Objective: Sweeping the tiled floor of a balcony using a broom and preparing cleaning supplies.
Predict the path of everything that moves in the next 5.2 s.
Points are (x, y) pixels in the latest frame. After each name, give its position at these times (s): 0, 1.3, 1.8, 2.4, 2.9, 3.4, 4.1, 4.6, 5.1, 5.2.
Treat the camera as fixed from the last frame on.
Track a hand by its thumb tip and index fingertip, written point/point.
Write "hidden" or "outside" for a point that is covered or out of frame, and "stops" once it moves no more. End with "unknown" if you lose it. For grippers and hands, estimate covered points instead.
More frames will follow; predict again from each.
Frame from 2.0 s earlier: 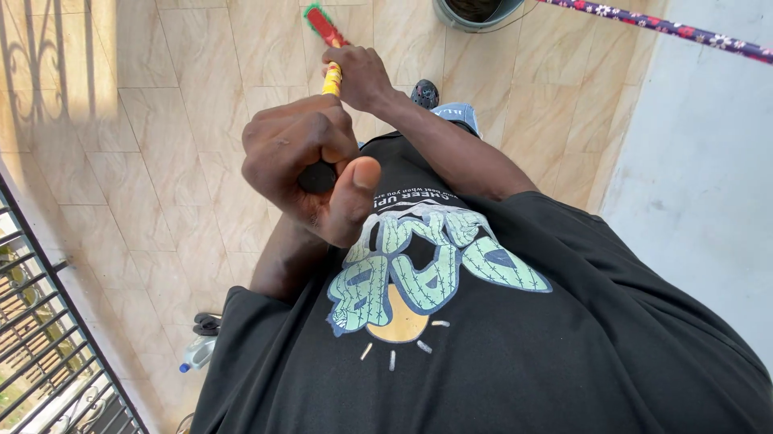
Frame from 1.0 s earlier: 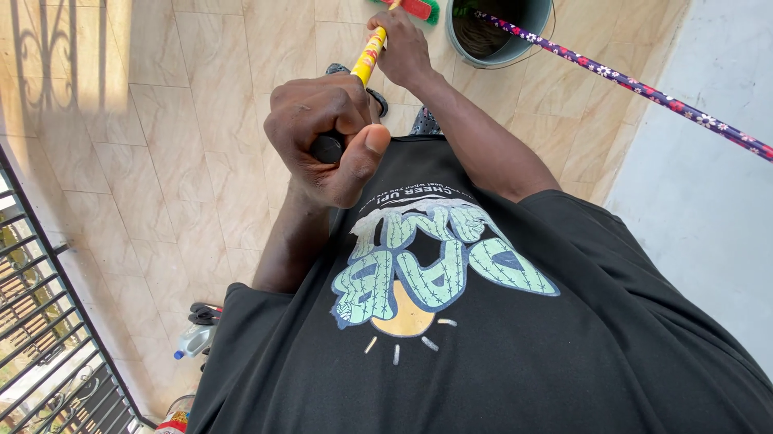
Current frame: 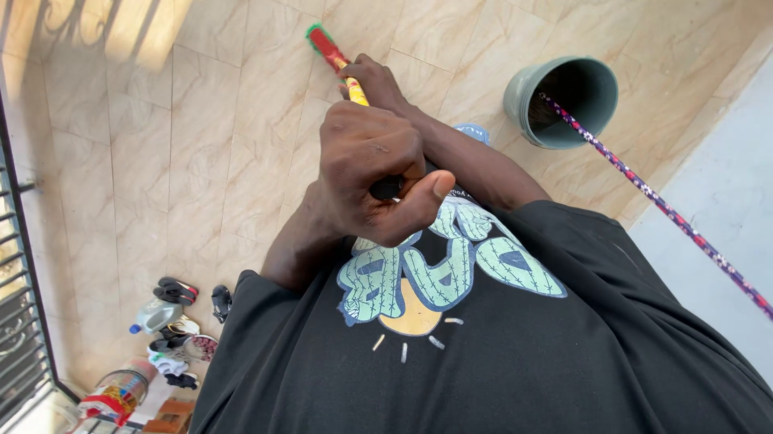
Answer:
broom with yellow handle and red-green head: (354, 88) (225, 33) (230, 93) (239, 86) (263, 215) (312, 312) (313, 306) (300, 362) (271, 319) (269, 327)
left hand: (444, 181)/(394, 193) outside (98, 112)/(155, 120) (117, 174)/(194, 170) (201, 306)/(256, 290) outside/(279, 425) (261, 399)/(292, 385) outside/(255, 424) (319, 298)/(315, 314) (312, 285)/(310, 308)
right hand: (344, 87)/(345, 76) (271, 70)/(263, 65) (270, 101)/(263, 95) (285, 62)/(283, 60) (311, 182)/(309, 177) (336, 232)/(335, 225) (332, 272)/(332, 265) (327, 312)/(324, 310) (290, 327)/(290, 320) (283, 334)/(285, 326)

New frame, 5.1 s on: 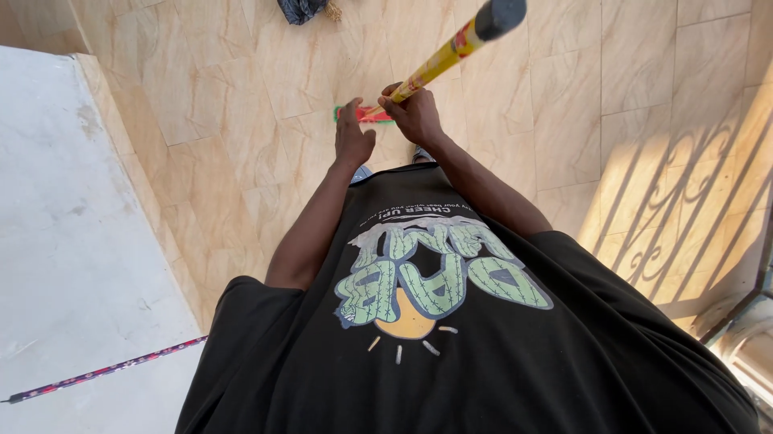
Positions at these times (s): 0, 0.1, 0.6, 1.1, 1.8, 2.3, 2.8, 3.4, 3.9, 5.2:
broom with yellow handle and red-green head: (408, 88) (405, 77) (364, 100) (331, 40) outside outside outside outside outside hidden
left hand: (368, 124)/(359, 94) (384, 129)/(369, 94) (350, 125)/(346, 126) (331, 65)/(331, 66) outside outside outside outside outside unknown
right hand: (381, 98)/(385, 98) (384, 85)/(387, 89) (350, 97)/(349, 97) (307, 19)/(308, 10) outside outside outside outside unknown

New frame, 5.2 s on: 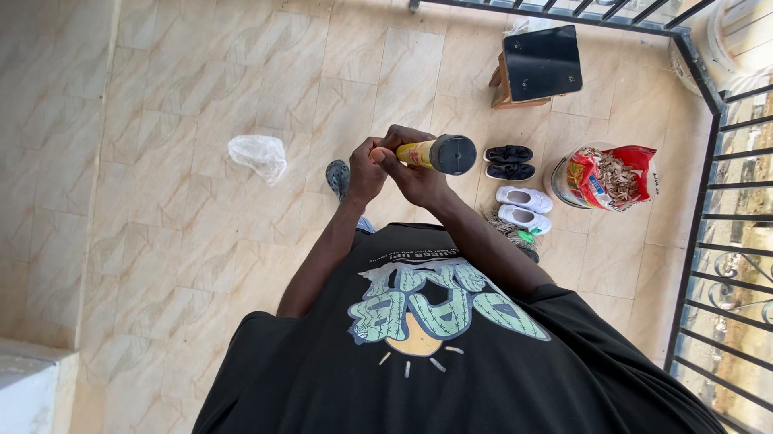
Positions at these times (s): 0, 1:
broom with yellow handle and red-green head: (406, 153) outside
left hand: (399, 153)/(389, 149) outside
right hand: (373, 158)/(381, 160) outside

